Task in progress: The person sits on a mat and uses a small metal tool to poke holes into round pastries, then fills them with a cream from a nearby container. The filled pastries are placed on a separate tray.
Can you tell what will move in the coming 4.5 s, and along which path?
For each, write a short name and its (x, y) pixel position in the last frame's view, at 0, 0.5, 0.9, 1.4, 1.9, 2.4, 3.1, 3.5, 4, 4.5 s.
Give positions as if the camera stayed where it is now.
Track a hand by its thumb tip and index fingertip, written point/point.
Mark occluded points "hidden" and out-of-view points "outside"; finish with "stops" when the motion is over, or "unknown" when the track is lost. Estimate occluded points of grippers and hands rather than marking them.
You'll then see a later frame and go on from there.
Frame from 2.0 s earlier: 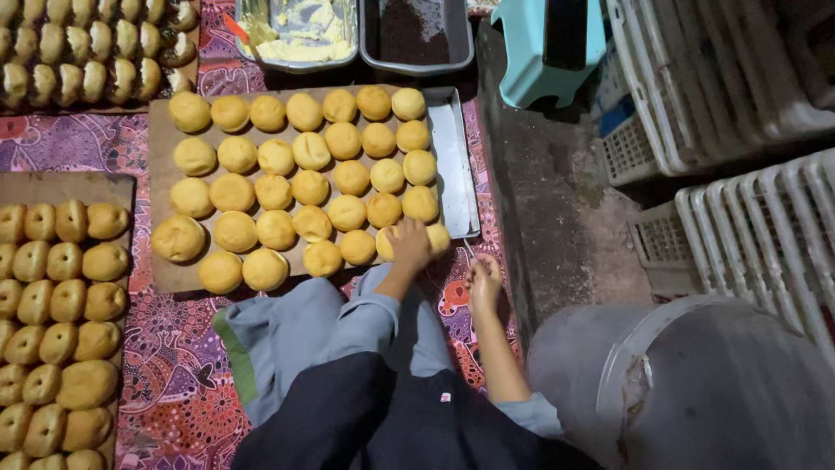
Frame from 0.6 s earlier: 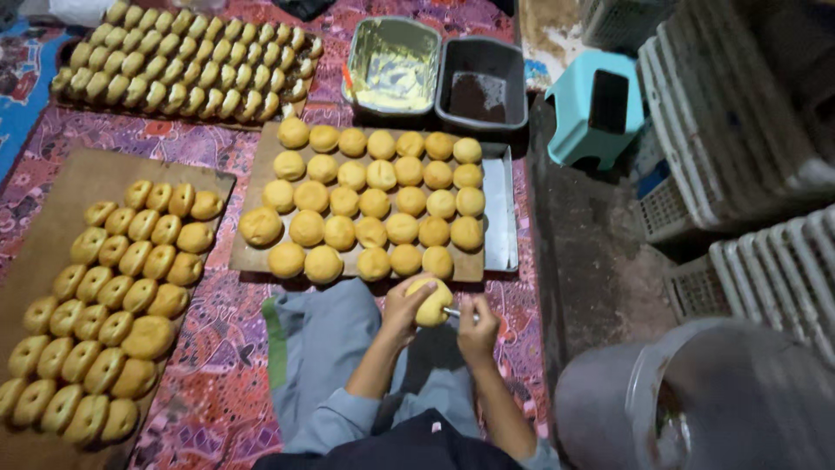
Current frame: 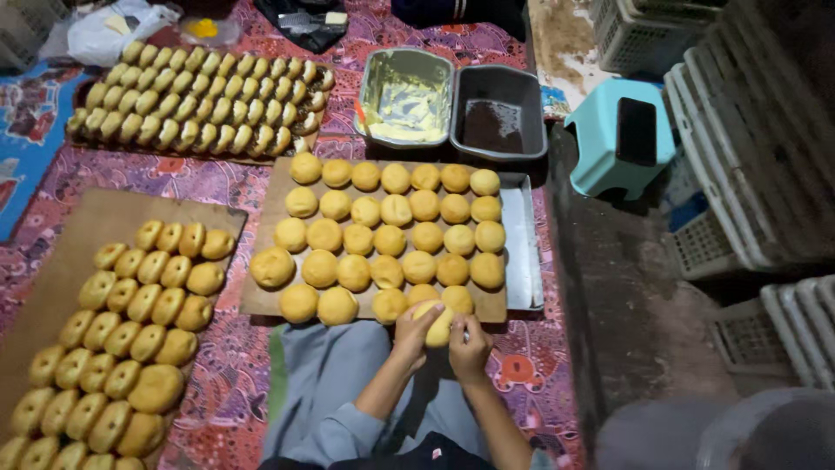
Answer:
small metal tool: (465, 333) (369, 313) (342, 331) (417, 348) (434, 356) (419, 356) (411, 354) (406, 350) (402, 350) (419, 353)
round pale yellow bun: (433, 324) (323, 327) (306, 348) (375, 377) (401, 376) (393, 373) (385, 363) (372, 374) (362, 373) (384, 374)
left hand: (439, 307)/(440, 300) (342, 299)/(353, 296) (320, 317)/(331, 311) (384, 333)/(393, 332) (400, 339)/(408, 339) (388, 339)/(396, 334) (378, 330)/(385, 326) (378, 335)/(386, 333) (363, 336)/(370, 333) (385, 339)/(393, 333)
right hand: (456, 318)/(456, 322) (354, 306)/(356, 315) (328, 322)/(334, 324) (400, 338)/(398, 345) (421, 343)/(422, 350) (410, 343)/(415, 351) (402, 337)/(403, 344) (392, 342)/(395, 354) (391, 337)/(390, 339) (409, 339)/(411, 343)

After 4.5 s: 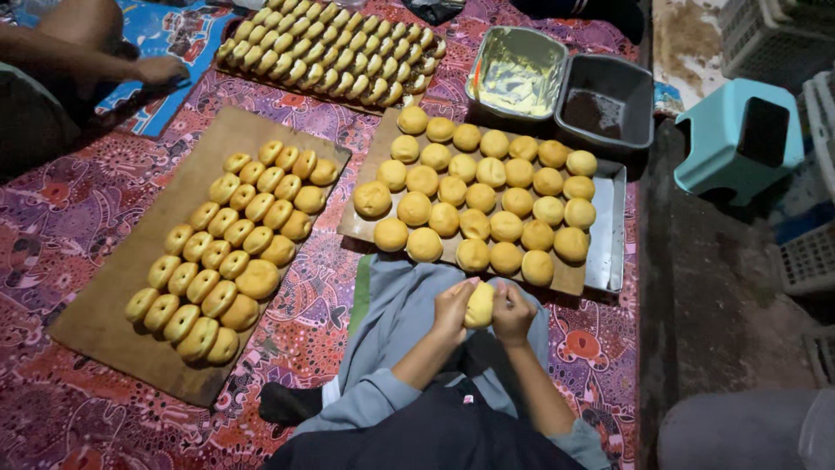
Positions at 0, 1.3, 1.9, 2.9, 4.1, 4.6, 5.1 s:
small metal tool: (506, 302) (577, 415) (612, 420) (514, 279) (522, 295) (514, 302) (513, 296)
round pale yellow bun: (479, 304) (584, 280) (575, 287) stops
round golden bun: (536, 268) (536, 268) (571, 273) (468, 261) (485, 297) (481, 306) (487, 298)
left hand: (474, 283)/(480, 280) (566, 294)/(585, 286) (577, 277)/(565, 246) (464, 255)/(468, 230) (495, 283)/(498, 278) (484, 282)/(490, 283) (502, 334)/(487, 272)
right hand: (499, 286)/(499, 291) (599, 413)/(589, 416) (636, 418)/(619, 423) (528, 271)/(528, 278) (508, 281)/(504, 293) (506, 286)/(502, 290) (499, 277)/(501, 284)

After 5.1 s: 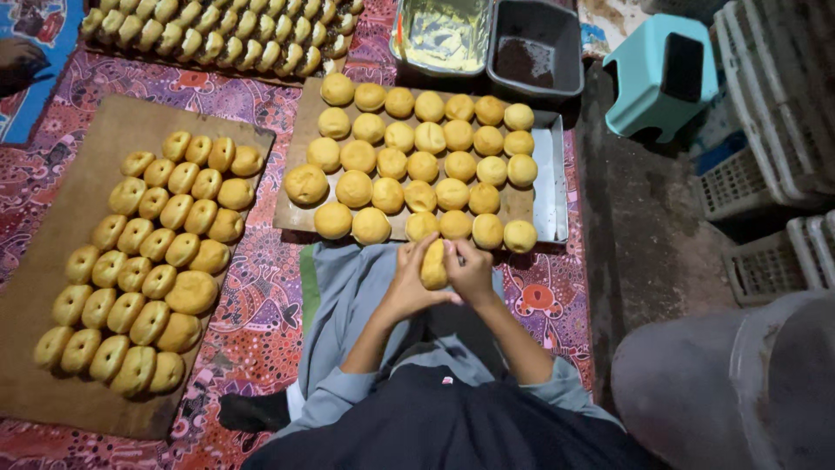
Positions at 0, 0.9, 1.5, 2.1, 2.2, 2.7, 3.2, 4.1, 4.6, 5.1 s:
small metal tool: (459, 258) (552, 333) (537, 326) (520, 243) (501, 247) (464, 270) (470, 274) (487, 257) (604, 269) (571, 308)
round golden bun: (434, 264) (522, 215) stops
round pale yellow bun: (521, 170) (521, 170) (531, 169) (478, 215) (463, 222) (429, 260) (434, 266) (460, 259) (524, 200) (520, 189)
left hand: (454, 298)/(431, 238) (513, 234)/(536, 207) (534, 180)/(515, 158) (464, 197)/(471, 191) (450, 206)/(457, 197) (440, 247)/(441, 237) (439, 246)/(440, 242) (466, 247)/(458, 236) (513, 216)/(532, 190) (521, 149)/(512, 141)
right hand: (443, 241)/(447, 248) (570, 323)/(563, 330) (550, 315)/(544, 325) (521, 245)/(523, 244) (506, 247)/(507, 251) (469, 252)/(465, 264) (464, 253)/(462, 262) (484, 241)/(483, 243) (633, 263)/(618, 273) (592, 302)/(585, 307)

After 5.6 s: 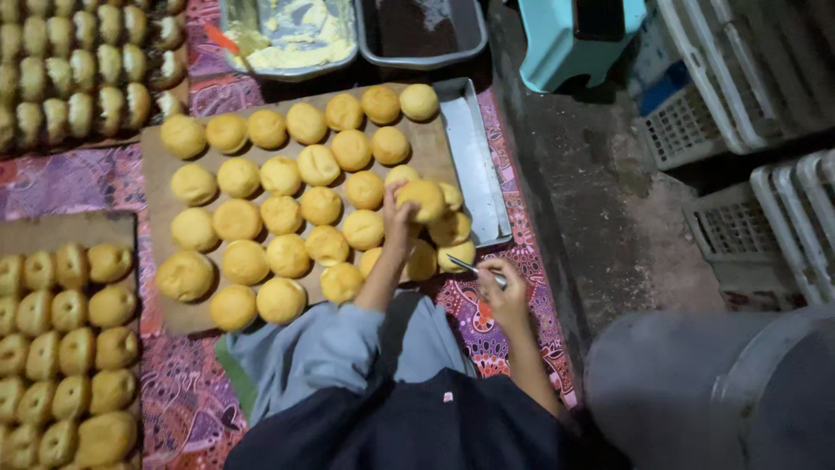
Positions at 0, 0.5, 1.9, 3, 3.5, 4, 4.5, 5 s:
small metal tool: (475, 270) (380, 328) (413, 346) (526, 313) (486, 304) (450, 231) (387, 332) (388, 357)
round golden bun: (420, 201) (312, 345) (372, 374) (447, 172) (436, 173) stops
round pale yellow bun: (419, 102) (419, 102) (419, 102) (419, 102) (438, 108) (400, 215) (344, 328) (348, 370)
left hand: (414, 207)/(406, 185) (291, 317)/(304, 292) (373, 330)/(382, 319) (433, 193)/(452, 162) (443, 123)/(424, 89) (382, 204)/(386, 192) (352, 311)/(350, 294) (350, 350)/(352, 330)
right hand: (479, 271)/(478, 270) (386, 328)/(391, 326) (395, 336)/(398, 341) (545, 303)/(540, 310) (501, 291)/(496, 301) (456, 230)/(458, 231) (393, 319)/(399, 322) (379, 338)/(382, 349)

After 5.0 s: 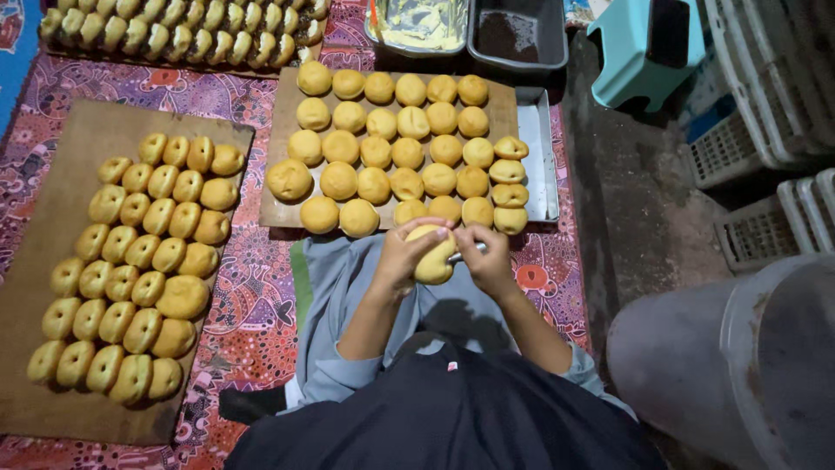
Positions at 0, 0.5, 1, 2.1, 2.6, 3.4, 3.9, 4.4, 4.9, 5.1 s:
small metal tool: (466, 252) (461, 249) (479, 264) (567, 290) (557, 290) (459, 275) (433, 308) (455, 307) (475, 290) (483, 288)
round pale yellow bun: (432, 253) (427, 256) (450, 267) (506, 145) (502, 136) stops
round golden bun: (478, 213) (478, 213) (478, 213) (478, 213) (484, 214) (408, 268) (401, 300) (421, 306) (446, 293) (456, 294)
left hand: (442, 231)/(443, 222) (420, 227)/(425, 222) (444, 239)/(452, 238) (502, 147)/(517, 133) (488, 223)/(466, 204) (385, 256)/(392, 242) (410, 279)/(416, 271) (423, 279)/(432, 282) (438, 270)/(446, 270) (452, 267)/(460, 265)
right hand: (463, 233)/(461, 245) (444, 238)/(446, 249) (465, 248)/(465, 256) (582, 281)/(578, 290) (571, 285)/(566, 296) (467, 276)/(467, 278) (423, 293)/(430, 302) (445, 291)/(444, 299) (468, 271)/(468, 277) (473, 272)/(473, 281)

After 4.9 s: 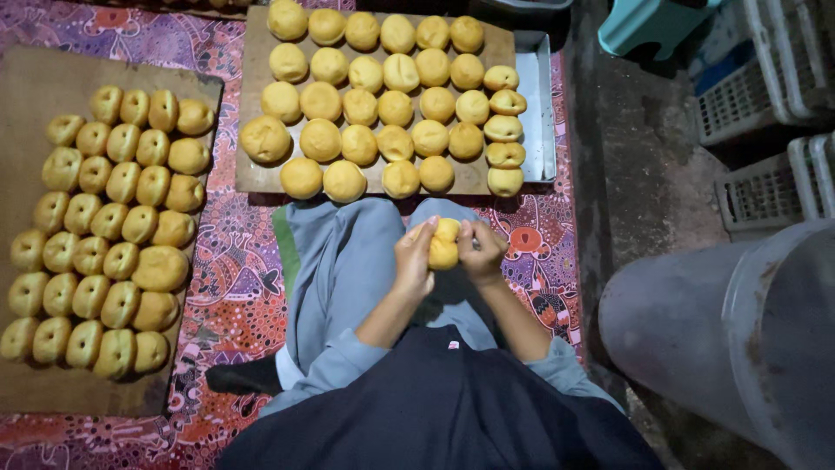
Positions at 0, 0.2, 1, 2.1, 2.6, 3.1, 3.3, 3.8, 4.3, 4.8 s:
small metal tool: (472, 240) (480, 238) (574, 230) (492, 213) (462, 235) (477, 227) (470, 230) (478, 226) (474, 216) (494, 214)
round golden bun: (442, 244) (452, 245) (483, 171) (469, 167) stops
round golden bun: (466, 140) (466, 140) (466, 140) (431, 180) (420, 213) (436, 222) (430, 217) (441, 225) (441, 223) (465, 213)
left hand: (433, 220)/(442, 221) (448, 217)/(456, 215) (478, 184)/(496, 166) (418, 165)/(428, 153) (438, 214)/(434, 183) (450, 209)/(447, 192) (437, 200)/(434, 189) (452, 208)/(447, 199) (432, 196)/(441, 200) (479, 231)/(469, 188)
right hand: (465, 221)/(465, 228) (470, 222)/(469, 231) (591, 216)/(590, 224) (496, 214)/(499, 216) (464, 220)/(470, 228) (468, 209)/(469, 224) (483, 214)/(479, 218) (471, 208)/(467, 222) (466, 198)/(462, 217) (489, 199)/(487, 205)

